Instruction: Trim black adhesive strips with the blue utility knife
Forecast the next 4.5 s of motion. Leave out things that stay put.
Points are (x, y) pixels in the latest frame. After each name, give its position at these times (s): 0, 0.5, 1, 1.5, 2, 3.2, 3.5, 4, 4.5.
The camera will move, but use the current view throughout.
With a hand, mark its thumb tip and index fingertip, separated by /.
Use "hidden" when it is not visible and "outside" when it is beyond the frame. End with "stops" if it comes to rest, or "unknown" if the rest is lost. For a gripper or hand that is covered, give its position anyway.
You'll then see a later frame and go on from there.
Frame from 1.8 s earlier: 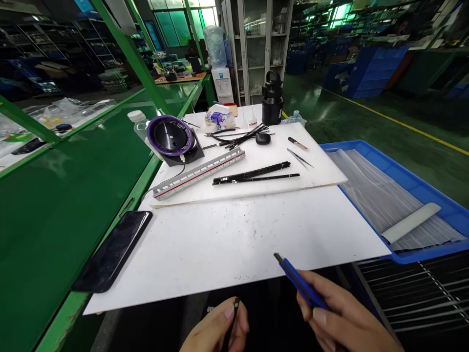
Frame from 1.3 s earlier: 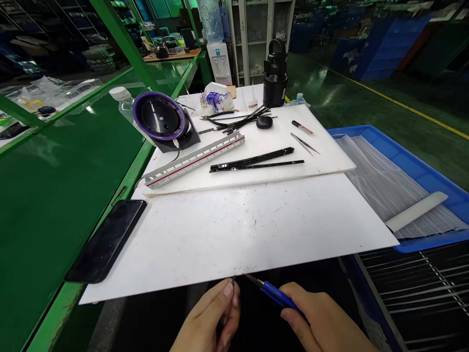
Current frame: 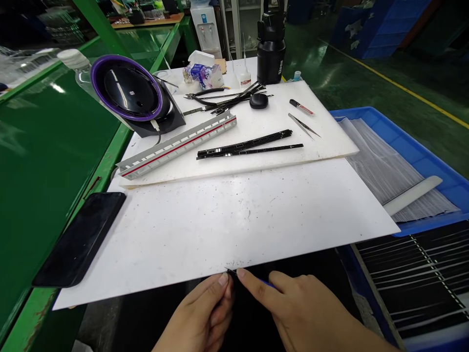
thin black adhesive strip: (229, 286) (230, 284) (229, 283) (231, 282) (231, 282) (231, 283) (219, 314) (227, 286) (226, 284)
left hand: (227, 270)/(230, 303) (230, 269)/(226, 306) (229, 271)/(226, 303) (227, 271)/(224, 305) (227, 270)/(219, 311) (229, 273)/(220, 305) (227, 282)/(237, 304) (227, 273)/(226, 304) (227, 274)/(225, 303)
right hand: (279, 309)/(238, 273) (282, 312)/(240, 272) (280, 312)/(238, 271) (280, 306)/(242, 268) (284, 311)/(241, 270) (284, 315)/(242, 271) (285, 313)/(249, 269) (274, 309)/(239, 271) (282, 316)/(237, 273)

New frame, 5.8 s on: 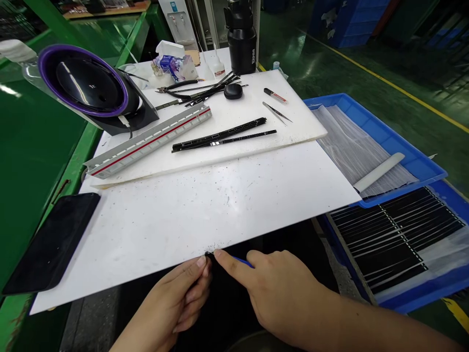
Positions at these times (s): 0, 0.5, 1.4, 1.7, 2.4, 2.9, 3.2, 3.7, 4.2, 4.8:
left hand: (207, 254)/(197, 293) (209, 255)/(201, 287) (206, 256)/(206, 282) (207, 257)/(203, 282) (206, 255)/(198, 288) (206, 257)/(199, 290) (206, 258)/(196, 294) (207, 257)/(198, 287) (208, 257)/(198, 283) (209, 257)/(205, 281)
right hand: (255, 284)/(216, 252) (253, 291)/(217, 254) (253, 298)/(218, 256) (255, 284)/(218, 251) (256, 283)/(217, 251) (252, 277)/(216, 251) (256, 281)/(216, 253) (256, 280)/(217, 252) (254, 286)/(218, 254) (248, 294)/(217, 253)

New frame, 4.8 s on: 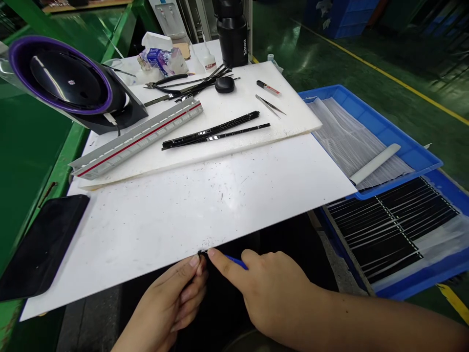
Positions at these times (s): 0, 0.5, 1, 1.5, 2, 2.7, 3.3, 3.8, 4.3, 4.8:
blue utility knife: (239, 263) (241, 256) (238, 254) (241, 254) (248, 248) (233, 271) stops
thin black adhesive strip: (199, 264) (198, 263) (198, 262) (198, 263) (182, 298) (188, 302) (188, 295) (189, 291) stops
right hand: (244, 291)/(212, 251) (247, 271)/(213, 247) (251, 274)/(210, 251) (247, 274)/(212, 250) (257, 264)/(222, 238) (237, 287)/(210, 255) (242, 288)/(209, 255) (240, 290)/(209, 253) (240, 289)/(211, 254) (244, 289)/(209, 254)

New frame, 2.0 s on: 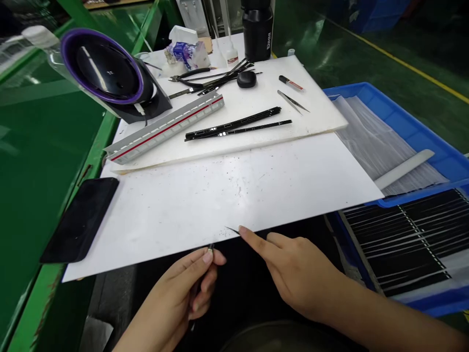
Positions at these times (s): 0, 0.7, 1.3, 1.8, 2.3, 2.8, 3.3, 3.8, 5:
blue utility knife: (262, 242) (247, 263) (251, 259) (249, 258) (250, 258) (250, 261) (251, 252) stops
thin black adhesive strip: (200, 282) (205, 286) (205, 280) (206, 276) (205, 277) (203, 275) (210, 258) (213, 252) (213, 252)
left hand: (215, 249)/(223, 263) (217, 243)/(221, 265) (218, 243)/(221, 266) (219, 243)/(219, 267) (218, 243)/(219, 266) (216, 244)/(216, 266) (214, 246)/(211, 269) (215, 244)/(208, 275) (214, 244)/(209, 274)
right hand: (271, 260)/(238, 230) (251, 279)/(226, 245) (255, 280)/(225, 244) (253, 282)/(225, 243) (254, 281)/(227, 244) (257, 282)/(225, 244) (252, 275)/(223, 240) (257, 271)/(223, 240) (257, 270)/(225, 240)

